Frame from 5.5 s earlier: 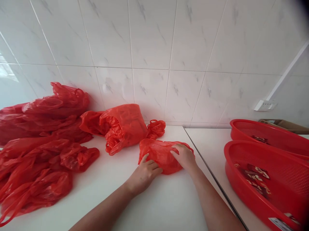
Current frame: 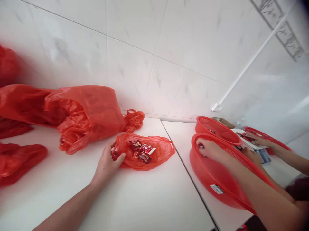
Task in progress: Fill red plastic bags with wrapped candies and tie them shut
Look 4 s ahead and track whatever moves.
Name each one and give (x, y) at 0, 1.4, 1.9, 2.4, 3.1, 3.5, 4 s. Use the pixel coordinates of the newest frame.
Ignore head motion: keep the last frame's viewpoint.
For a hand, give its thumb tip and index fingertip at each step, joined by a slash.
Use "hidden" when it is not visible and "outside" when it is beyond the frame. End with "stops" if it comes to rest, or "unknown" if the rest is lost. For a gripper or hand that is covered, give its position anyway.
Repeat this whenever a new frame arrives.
red plastic bag: (143, 152) (146, 149) (152, 151) (144, 165) (142, 165) (138, 167) (143, 164)
left hand: (124, 152)/(117, 142) (112, 121)/(110, 126) (119, 105)/(120, 106) (148, 131)/(147, 122) (124, 136)/(123, 145) (127, 143)/(124, 151) (122, 166)/(120, 173)
right hand: (196, 145)/(196, 143) (181, 127)/(181, 130) (187, 106)/(184, 112) (142, 129)/(143, 142) (142, 141)/(132, 145) (142, 141)/(132, 135) (149, 134)/(146, 132)

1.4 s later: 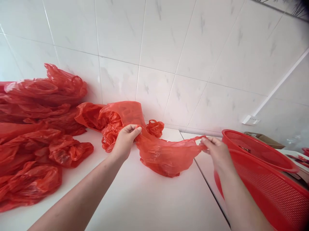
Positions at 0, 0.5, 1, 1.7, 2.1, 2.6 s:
red plastic bag: (168, 155) (173, 156) (167, 166) (164, 168) (160, 171) (163, 171)
left hand: (142, 128)/(140, 132) (149, 115)/(150, 116) (171, 138)/(170, 130) (150, 141)/(148, 148) (152, 147)/(149, 153) (147, 167)/(146, 172)
right hand: (202, 138)/(202, 141) (207, 117)/(205, 123) (166, 136)/(166, 147) (164, 147)/(156, 149) (163, 147)/(155, 142) (170, 142)/(166, 140)

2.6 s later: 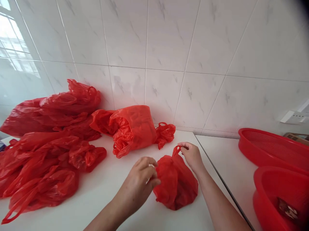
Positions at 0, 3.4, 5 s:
red plastic bag: hidden (179, 168) (178, 174)
left hand: (156, 177)/(155, 183) (157, 156)/(158, 151) (168, 168)/(169, 154)
right hand: (182, 148)/(178, 145) (188, 176)/(194, 181) (192, 161)/(192, 164)

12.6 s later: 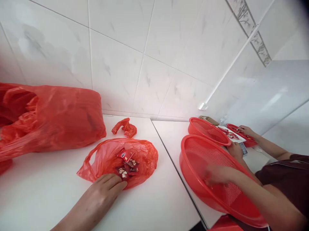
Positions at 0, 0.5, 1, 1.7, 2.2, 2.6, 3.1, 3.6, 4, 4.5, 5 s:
red plastic bag: (123, 163) (126, 164) (122, 167) (126, 164) (126, 165) (128, 164) (127, 163) (127, 165) stops
left hand: (120, 192)/(129, 188) (121, 192)/(128, 191) (113, 194)/(121, 198) (96, 162)/(90, 150) (100, 165)/(96, 153) (101, 164)/(97, 152) (92, 162)/(91, 150) (92, 161)/(88, 150) (92, 162)/(89, 151) (91, 162)/(88, 154) (97, 164)/(93, 159)

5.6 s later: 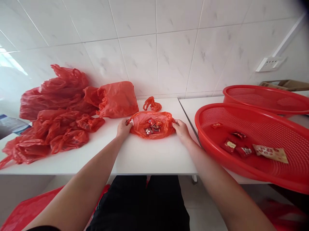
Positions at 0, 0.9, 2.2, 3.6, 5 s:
red plastic bag: (153, 125) (149, 125) (149, 120) (147, 116) (142, 106)
left hand: (132, 123)/(131, 121) (128, 119)/(128, 121) (131, 109)/(131, 115) (137, 115)/(141, 117) (143, 95)/(144, 96)
right hand: (173, 124)/(171, 121) (171, 121)/(170, 120) (174, 113)/(173, 112) (156, 109)/(160, 107) (136, 98)/(139, 95)

